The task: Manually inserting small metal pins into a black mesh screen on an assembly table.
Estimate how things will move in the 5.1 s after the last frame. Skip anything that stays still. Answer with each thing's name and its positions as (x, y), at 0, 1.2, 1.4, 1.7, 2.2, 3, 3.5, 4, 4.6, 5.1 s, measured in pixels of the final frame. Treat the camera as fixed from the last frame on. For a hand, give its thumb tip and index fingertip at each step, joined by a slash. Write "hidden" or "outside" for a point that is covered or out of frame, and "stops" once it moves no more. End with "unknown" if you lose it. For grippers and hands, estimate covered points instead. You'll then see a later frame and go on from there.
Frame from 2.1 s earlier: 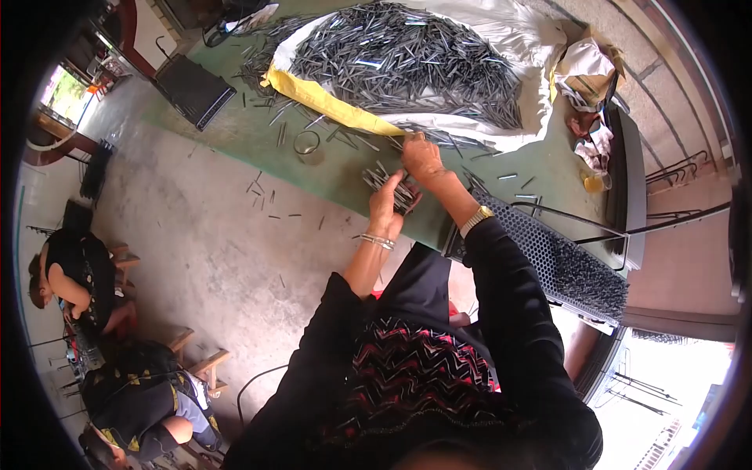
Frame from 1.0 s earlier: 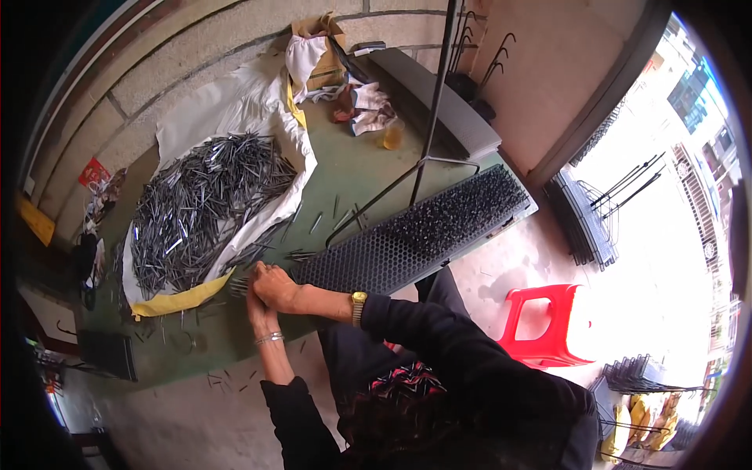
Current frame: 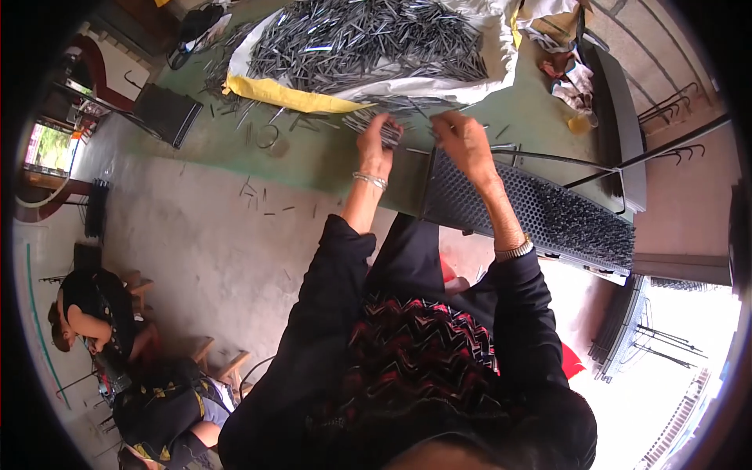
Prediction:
bundle of metal pins: (374, 126) (372, 169) (366, 175) (361, 179) (361, 191) (380, 175) (406, 187) (462, 218) (471, 220) (477, 221)
left hand: (387, 114)/(386, 118) (378, 151)/(382, 151) (374, 156)/(377, 156) (369, 165)/(372, 165) (370, 180)/(371, 178) (395, 163)/(394, 158) (428, 182)/(429, 179) (481, 218)/(485, 220) (490, 220)/(494, 221) (497, 223)/(499, 222)
right hand: (435, 119)/(437, 119) (390, 156)/(394, 154) (388, 149)/(388, 148) (384, 133)/(383, 130) (377, 145)/(376, 137) (397, 155)/(404, 154) (499, 177)/(500, 175) (526, 173)/(529, 173) (517, 203)/(517, 204) (539, 175)/(544, 176)

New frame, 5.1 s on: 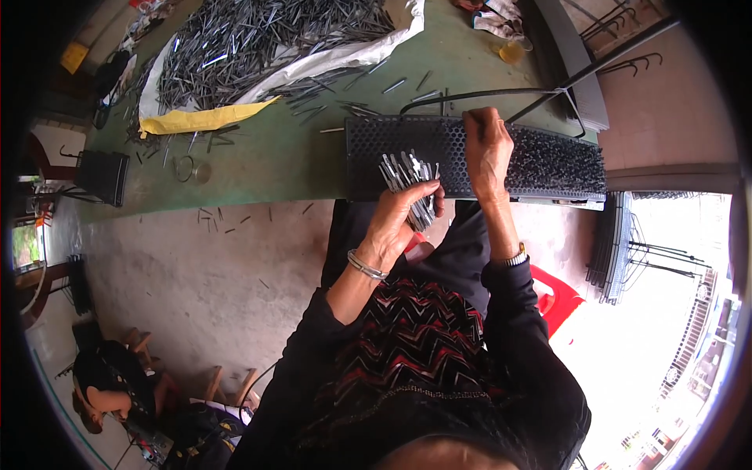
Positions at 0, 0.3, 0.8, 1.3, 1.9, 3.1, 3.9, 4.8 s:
bundle of metal pins: (410, 186) (411, 188) (411, 188) (417, 188) (418, 192) (423, 194) stops
left hand: (431, 183)/(436, 180) (432, 185)/(439, 184) (436, 185)/(439, 184) (439, 178)/(442, 179) (441, 186)/(446, 186) (447, 187)/(448, 188) (446, 192)/(449, 189) (442, 185)/(452, 181)
right hand: (469, 115)/(475, 115) (459, 115)/(464, 114) (448, 174)/(447, 172) (474, 116)/(480, 114) (460, 113)/(464, 110) (454, 181)/(452, 180) (460, 172)/(461, 175) (493, 122)/(494, 120)

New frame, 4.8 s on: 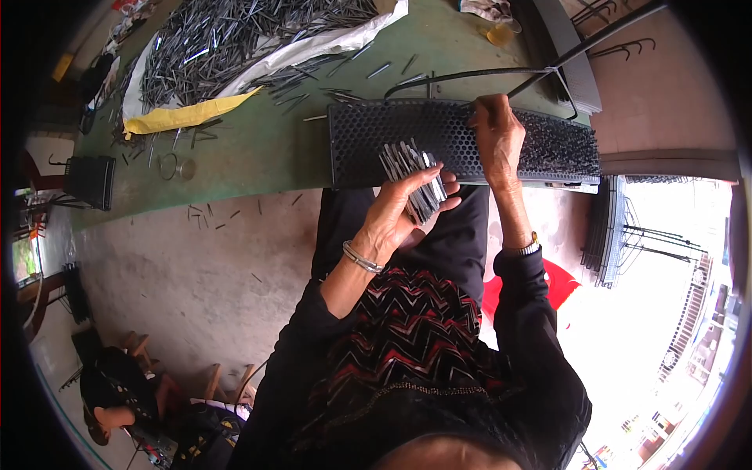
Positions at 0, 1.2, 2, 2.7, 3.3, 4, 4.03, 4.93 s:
bundle of metal pins: (414, 179) (410, 181) (418, 185) (417, 182) (422, 185) (425, 186) stops
left hand: (431, 169)/(441, 165) (431, 172)/(439, 173) (443, 180)/(446, 177) (440, 175)/(447, 174) (448, 182)/(451, 178) (448, 180)/(450, 180) (448, 181)/(450, 181) (451, 188)/(451, 183)
right hand: (483, 104)/(484, 102) (477, 109)/(480, 109) (466, 158)/(467, 160) (472, 120)/(477, 115) (476, 162)/(475, 160) (491, 123)/(493, 118) (491, 123)/(493, 118) (464, 182)/(460, 177)

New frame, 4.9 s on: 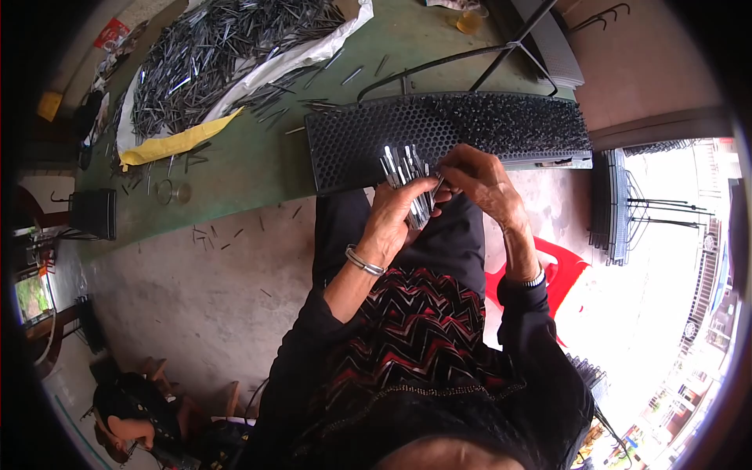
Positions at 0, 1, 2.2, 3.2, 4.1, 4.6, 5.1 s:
right hand: (446, 172)/(442, 168) (461, 116)/(461, 112) (451, 168)/(443, 165) (487, 128)/(487, 123) (456, 163)/(454, 153) (453, 161)/(451, 159) (450, 98)/(455, 94)

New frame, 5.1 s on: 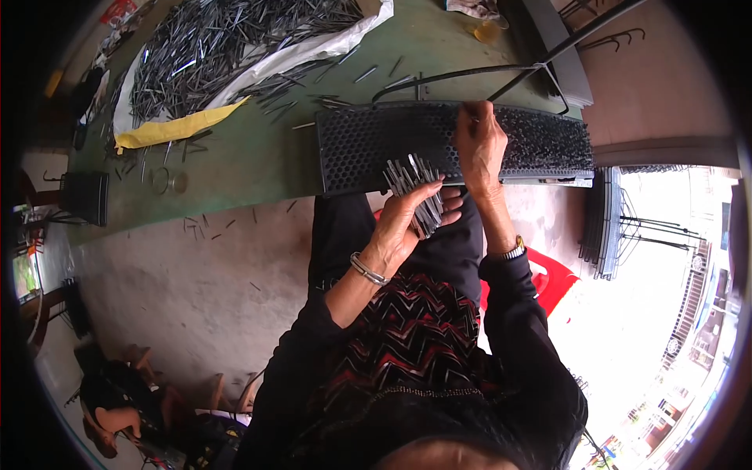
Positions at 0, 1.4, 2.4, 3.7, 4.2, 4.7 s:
right hand: (466, 109)/(470, 105) (480, 124)/(480, 123) (465, 110)/(468, 105) (455, 110)/(460, 104) (453, 117)/(461, 111) (450, 181)/(448, 180)

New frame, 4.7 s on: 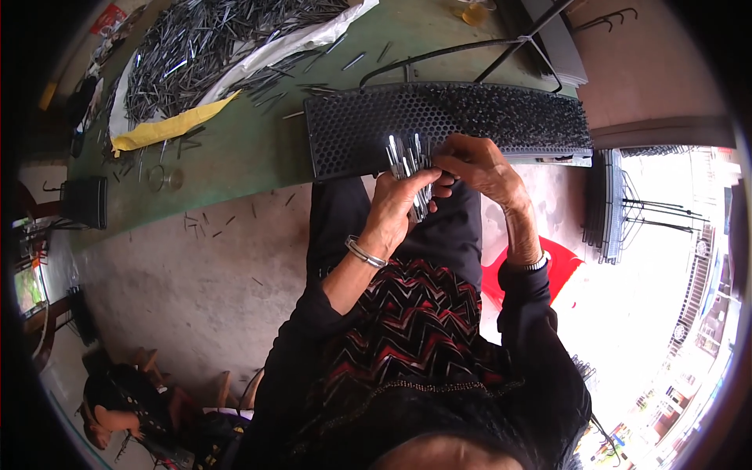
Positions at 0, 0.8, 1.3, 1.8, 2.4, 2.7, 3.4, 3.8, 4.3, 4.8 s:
left hand: (436, 169)/(438, 165) (433, 162)/(439, 162) (433, 164)/(435, 170) (447, 174)/(451, 175) (435, 166)/(440, 168) (433, 170)/(443, 166) (436, 171)/(438, 174) (436, 173)/(438, 175) (432, 174)/(437, 173) (438, 177)/(444, 173)
right hand: (443, 161)/(441, 161) (456, 107)/(457, 102) (450, 109)/(454, 95) (445, 153)/(444, 158) (480, 115)/(478, 113) (474, 114)/(472, 111) (473, 113)/(470, 109) (460, 116)/(462, 110) (461, 115)/(463, 107) (448, 169)/(446, 167)

